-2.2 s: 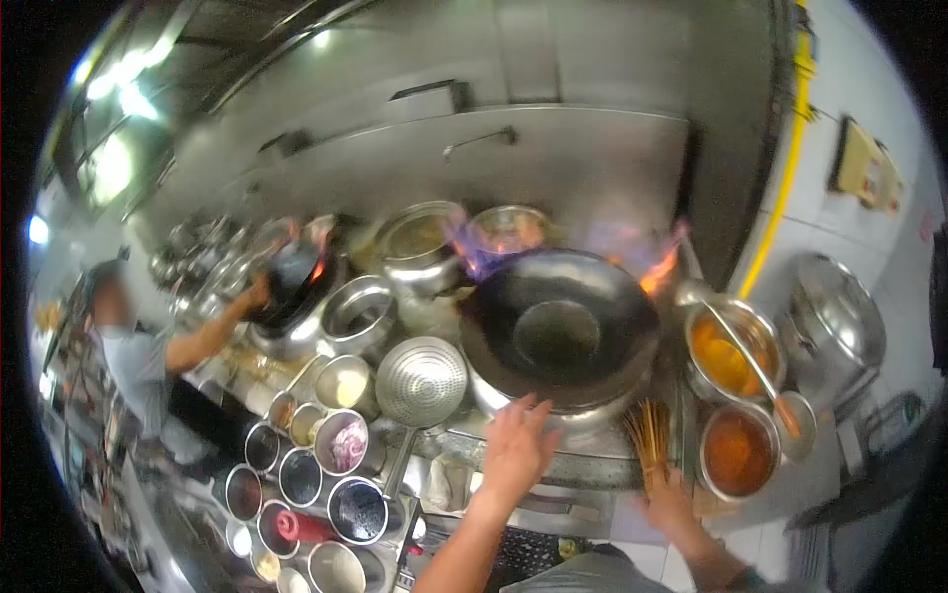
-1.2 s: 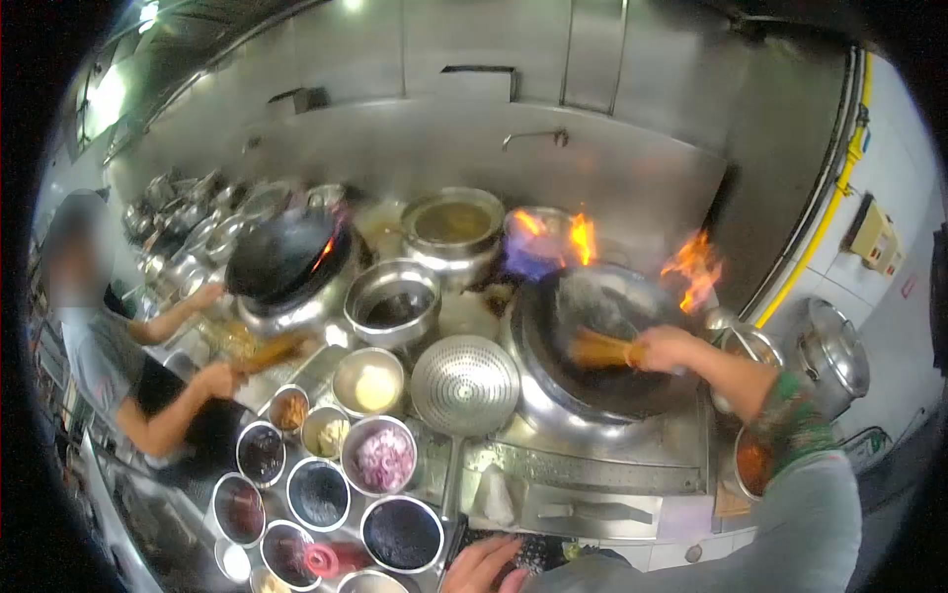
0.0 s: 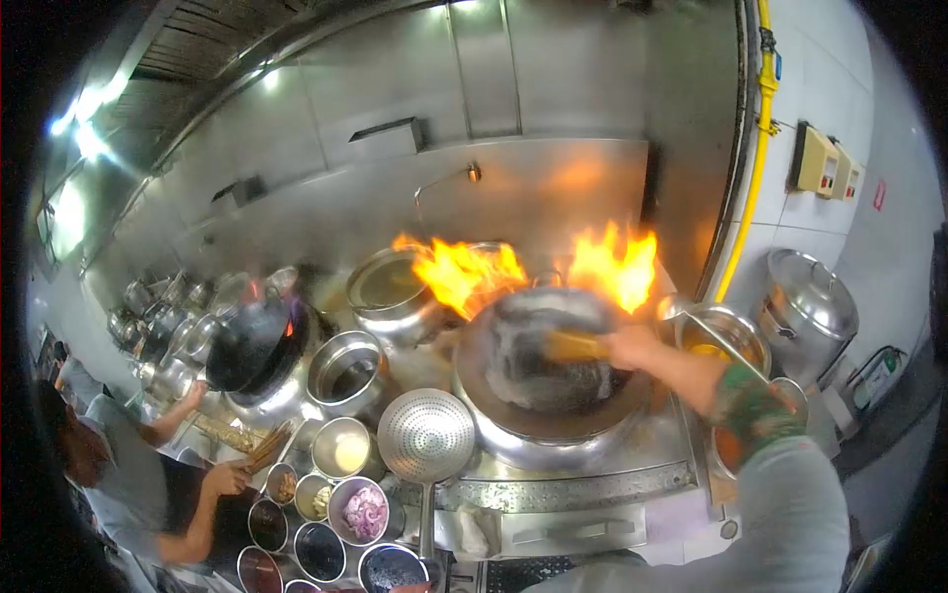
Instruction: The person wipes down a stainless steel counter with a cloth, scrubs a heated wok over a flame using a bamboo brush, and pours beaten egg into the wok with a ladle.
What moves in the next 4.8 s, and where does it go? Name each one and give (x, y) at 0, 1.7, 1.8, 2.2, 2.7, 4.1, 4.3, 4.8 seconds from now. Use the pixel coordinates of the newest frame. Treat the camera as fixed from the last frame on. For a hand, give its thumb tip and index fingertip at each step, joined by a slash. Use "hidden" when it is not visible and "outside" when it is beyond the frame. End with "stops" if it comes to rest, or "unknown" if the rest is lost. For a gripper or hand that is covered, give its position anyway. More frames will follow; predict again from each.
bamboo wok brush: hidden hidden (643, 382) (616, 379) (618, 348) (552, 388) (519, 360) (552, 377)

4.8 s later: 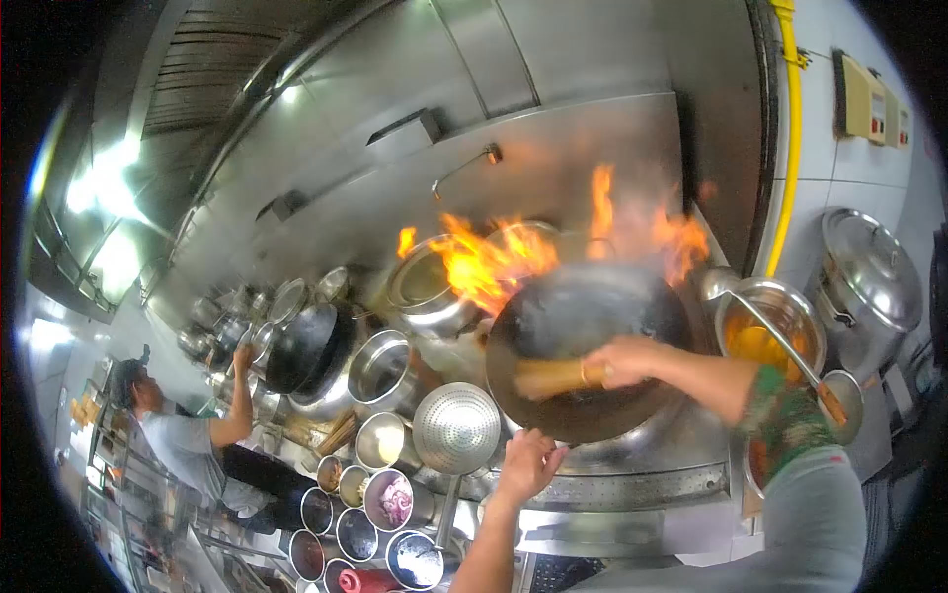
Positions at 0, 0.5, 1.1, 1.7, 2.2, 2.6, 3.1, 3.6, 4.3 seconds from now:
bamboo wok brush: (566, 377) (567, 337) (533, 392) (594, 331) (538, 372) (642, 417) (640, 365) (588, 313) (664, 341)
large black wok: (588, 353) (593, 349) (588, 349) (591, 353) (568, 360) (549, 365) (553, 364) (569, 353) (586, 351)
left hand: (563, 451)/(550, 455) (561, 450)/(549, 451) (555, 449)/(544, 449) (559, 449)/(548, 450) (569, 452)/(558, 454) (596, 451)/(585, 451) (595, 454)/(585, 449) (596, 462)/(582, 452) (604, 457)/(583, 448)
right hand: (597, 376)/(573, 361) (595, 359)/(574, 341) (575, 397)/(559, 378) (625, 354)/(624, 347) (573, 398)/(563, 377) (686, 429)/(670, 398) (664, 359)/(661, 350) (615, 344)/(607, 330) (711, 357)/(693, 333)

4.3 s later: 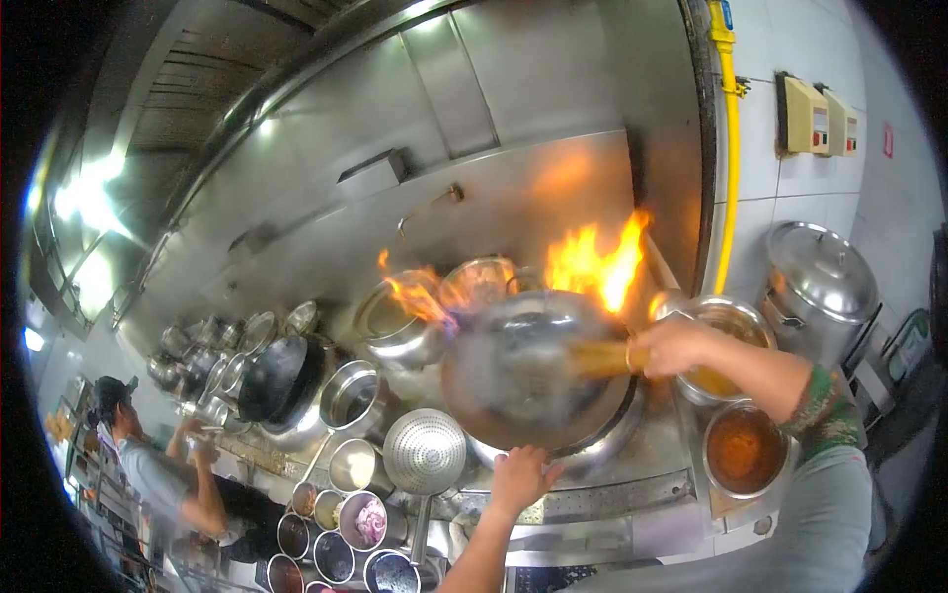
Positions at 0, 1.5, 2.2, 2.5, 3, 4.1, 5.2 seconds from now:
bamboo wok brush: (610, 357) (683, 413) (695, 448) (682, 348) (542, 285) (557, 326) (550, 399)
large black wok: (539, 371) (342, 422) (317, 409) (391, 428) (473, 401) (473, 403) (452, 414)
left hand: (562, 465)/(543, 460) (461, 398)/(451, 402) (408, 339)/(415, 355) (517, 457)/(500, 457) (536, 472)/(525, 464) (541, 481)/(530, 458) (544, 496)/(537, 455)
right hand: (655, 368)/(638, 349) (710, 487)/(723, 443) (702, 532)/(721, 492) (693, 435)/(695, 396) (554, 309)/(566, 285) (561, 372)/(570, 347) (583, 397)/(585, 379)

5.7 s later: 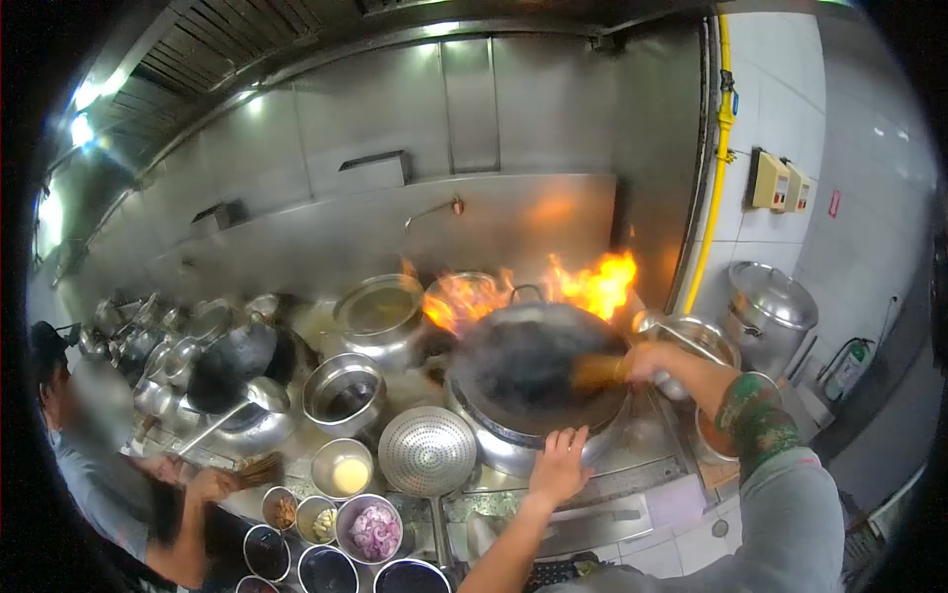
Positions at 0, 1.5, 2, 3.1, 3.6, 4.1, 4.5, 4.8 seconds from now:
bamboo wok brush: (604, 371) (728, 397) (718, 404) hidden hidden hidden hidden hidden
left hand: (588, 467)/(584, 426) (606, 432)/(598, 433) (618, 423)/(605, 426) outside unknown
right hand: (631, 373)/(628, 364) (704, 453)/(706, 427) (674, 488)/(673, 458) outside unknown

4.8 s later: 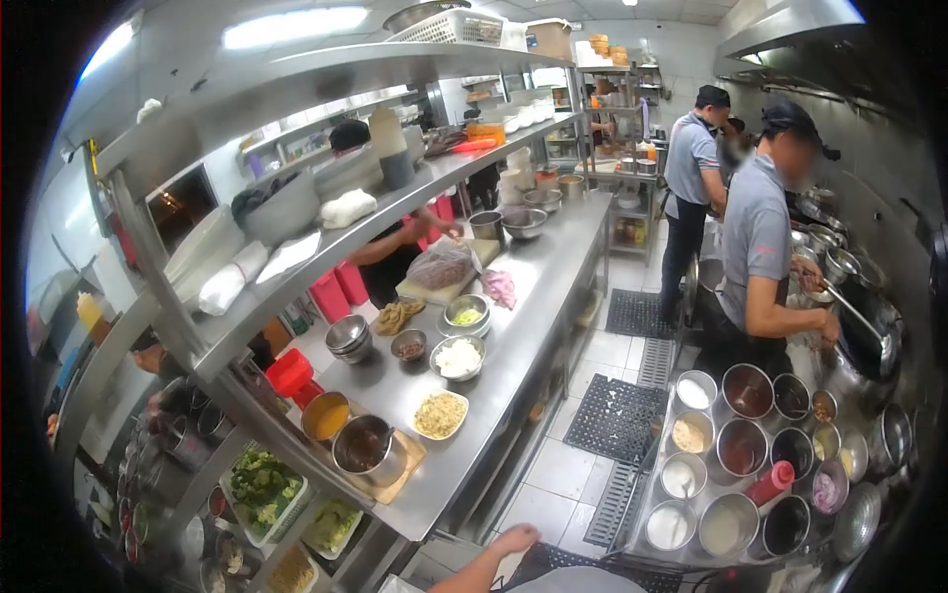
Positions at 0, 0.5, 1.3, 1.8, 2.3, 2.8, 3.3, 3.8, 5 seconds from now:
steel bowl of white rice: (458, 359) (458, 357) (493, 367) (580, 443) (570, 459) (599, 439) (629, 446) (607, 454) (617, 455)
small metal seasoning spoon: hidden hidden (683, 508) (701, 449) (713, 395) (717, 398) (708, 433) (710, 433) (702, 480)
left hand: (539, 532)/(535, 535) (466, 368)/(473, 373) (478, 390)/(478, 391) (545, 458)/(541, 456) (536, 476)/(531, 474) (567, 455)/(564, 455) (593, 458)/(587, 457) (571, 466)/(565, 466) (582, 463)/(577, 464)
right hand: (652, 579)/(653, 582) (624, 586)/(629, 587) (684, 513)/(692, 512) (742, 429)/(742, 428) (731, 399)/(731, 400) (745, 411)/(743, 411) (726, 435)/(727, 436) (728, 437)/(727, 438) (725, 494)/(724, 493)

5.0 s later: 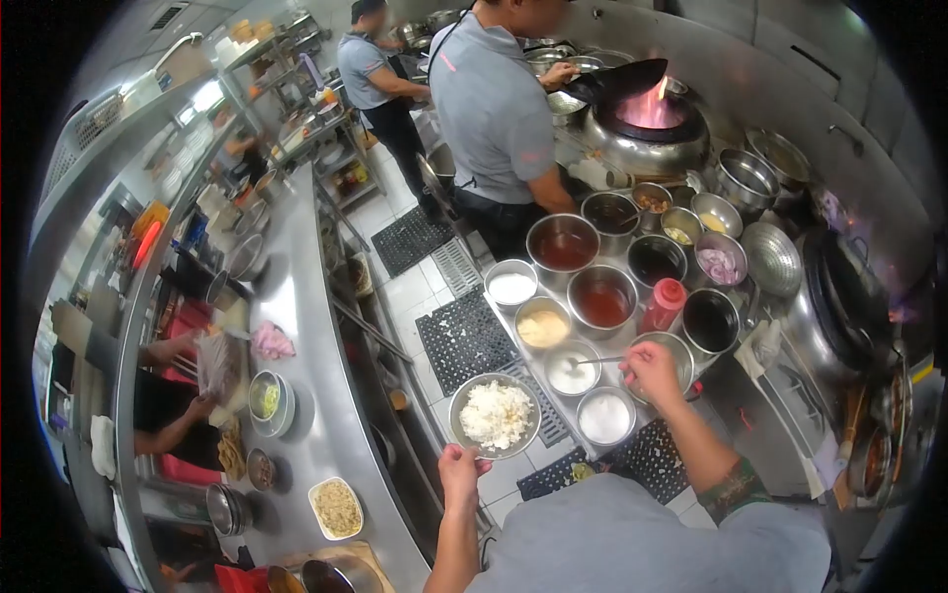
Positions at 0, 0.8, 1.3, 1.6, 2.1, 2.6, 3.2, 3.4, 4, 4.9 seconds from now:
large black wok: (847, 296) (847, 296) (847, 296) (847, 296) (847, 296) (847, 296) (847, 296) (847, 296) (847, 296) (870, 298)
steel bowl of white rice: (495, 415) (520, 435) (707, 403) (779, 361) (787, 266) (796, 261) stops
long steel ladle with wooden handle: hidden hidden (910, 406) (910, 406) (905, 401) (914, 417) (912, 422) (919, 410) (899, 350) (904, 440)
small metal seasoning spoon: (594, 362) (587, 390) hidden hidden hidden hidden hidden hidden hidden hidden
left hand: (474, 446)/(471, 451) (488, 463)/(480, 470) (662, 433)/(657, 435) (750, 377)/(748, 376) (771, 277)/(770, 273) (788, 278)/(770, 261) (816, 325)/(813, 314) (821, 325)/(819, 313) (862, 357)/(864, 345) (873, 351)/(869, 344)
right hand: (629, 355)/(627, 354) (641, 430)/(646, 420) (749, 464)/(749, 453) (829, 443)/(830, 436) (902, 450)/(905, 445) (897, 447)/(906, 440) (905, 445)/(906, 439) (915, 441)/(915, 432) (900, 383)/(899, 373) (889, 470)/(903, 457)

